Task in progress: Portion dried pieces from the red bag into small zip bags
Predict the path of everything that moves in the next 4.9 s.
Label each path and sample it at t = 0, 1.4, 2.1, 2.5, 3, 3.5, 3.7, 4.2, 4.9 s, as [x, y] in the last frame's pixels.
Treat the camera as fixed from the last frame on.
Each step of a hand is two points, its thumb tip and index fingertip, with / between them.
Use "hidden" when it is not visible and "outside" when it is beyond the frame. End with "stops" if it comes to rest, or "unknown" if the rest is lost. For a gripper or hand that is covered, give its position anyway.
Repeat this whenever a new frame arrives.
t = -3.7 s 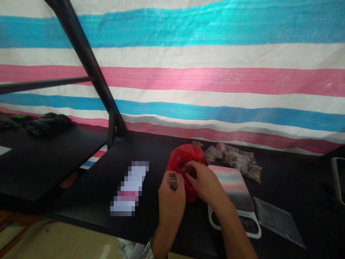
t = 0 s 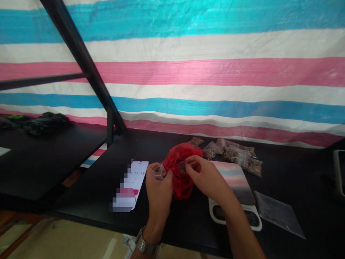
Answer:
small clear plastic cup: [183, 167] [179, 169] [181, 168] [188, 165] [190, 169] [190, 171] [187, 172] [185, 171] [192, 158]
small zip bag of dried pieces: [159, 173] [159, 173] [155, 173] [156, 173] [154, 176] [170, 177] [162, 173] [158, 174] [184, 174]
left hand: [170, 170]/[161, 167] [170, 167]/[161, 166] [166, 166]/[157, 166] [165, 171]/[160, 168] [165, 171]/[158, 170] [177, 176]/[174, 172] [173, 173]/[168, 170] [166, 172]/[163, 170] [189, 167]/[185, 164]
right hand: [185, 166]/[183, 165] [184, 167]/[179, 166] [185, 166]/[183, 166] [191, 167]/[188, 163] [193, 172]/[189, 167] [191, 174]/[187, 170] [187, 173]/[184, 171] [190, 168]/[186, 168] [197, 163]/[194, 155]

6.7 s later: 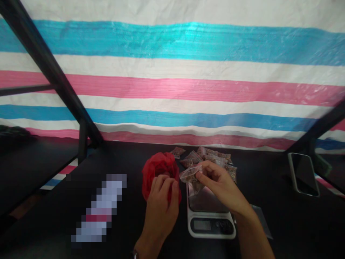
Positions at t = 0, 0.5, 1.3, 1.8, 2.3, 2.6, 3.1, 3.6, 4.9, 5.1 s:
small zip bag of dried pieces: [194, 178] [208, 185] [208, 185] [208, 187] [198, 191] [180, 183] [176, 178] [181, 174] [179, 178] [179, 179]
left hand: [174, 183]/[179, 186] [179, 204]/[187, 211] [188, 206]/[197, 215] [180, 203]/[189, 211] [202, 196]/[201, 187] [186, 185]/[182, 177] [182, 183]/[179, 175] [185, 184]/[187, 173] [181, 181]/[183, 174] [180, 181]/[183, 174]
right hand: [194, 172]/[194, 172] [217, 167]/[216, 161] [215, 166]/[209, 164] [207, 170]/[204, 171] [207, 167]/[203, 173] [197, 161]/[198, 171] [202, 159]/[201, 169] [186, 165]/[182, 174] [195, 162]/[194, 169] [196, 162]/[195, 169]

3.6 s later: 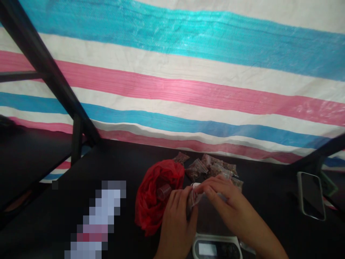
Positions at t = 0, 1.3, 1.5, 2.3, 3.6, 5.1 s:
small zip bag of dried pieces: [192, 199] [187, 197] [187, 198] [190, 199] [195, 197] [215, 212]
left hand: [191, 201]/[194, 189] [187, 199]/[190, 190] [186, 198]/[189, 190] [193, 202]/[193, 188] [189, 192]/[193, 190] [186, 195]/[193, 203]
right hand: [199, 187]/[192, 195] [201, 173]/[198, 179] [202, 174]/[200, 180] [206, 188]/[199, 183] [202, 187]/[199, 192] [230, 180]/[227, 177]

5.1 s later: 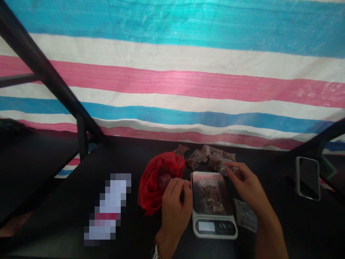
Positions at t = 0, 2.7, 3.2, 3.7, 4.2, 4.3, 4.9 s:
small zip bag of dried pieces: [211, 196] [210, 193] [209, 183] [205, 193] [194, 201] [194, 202] outside
red plastic bag: [160, 181] [160, 181] [160, 181] [166, 179] [160, 198] [158, 199] [157, 203]
left hand: [185, 182]/[191, 189] outside [193, 180]/[195, 172] [154, 197]/[153, 184] [135, 213]/[138, 197] [130, 217]/[135, 197] outside/[185, 257]
right hand: [226, 168]/[224, 165] [212, 176]/[208, 177] [216, 170]/[213, 168] [204, 169]/[194, 169] [170, 171]/[182, 186] [170, 171]/[184, 187] [204, 228]/[199, 218]

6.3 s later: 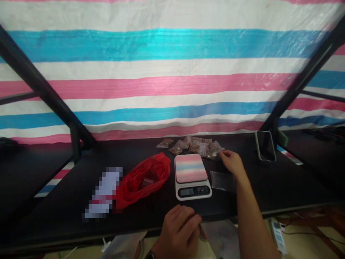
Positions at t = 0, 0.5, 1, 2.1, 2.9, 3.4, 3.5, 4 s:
small zip bag of dried pieces: [215, 150] [213, 156] [213, 156] [179, 193] [158, 202] [149, 165] [150, 164] [149, 169]
left hand: [190, 220]/[202, 220] [189, 224]/[199, 215] [199, 202]/[200, 189] [178, 183]/[177, 189] [154, 191]/[150, 205] [131, 180]/[140, 179] [134, 182]/[140, 178] [145, 182]/[148, 182]
right hand: [218, 151]/[218, 154] [215, 147]/[215, 153] [216, 145]/[216, 149] [177, 190]/[180, 194] [161, 177]/[166, 182] [149, 161]/[157, 152] [151, 160]/[158, 153] [153, 165]/[150, 161]

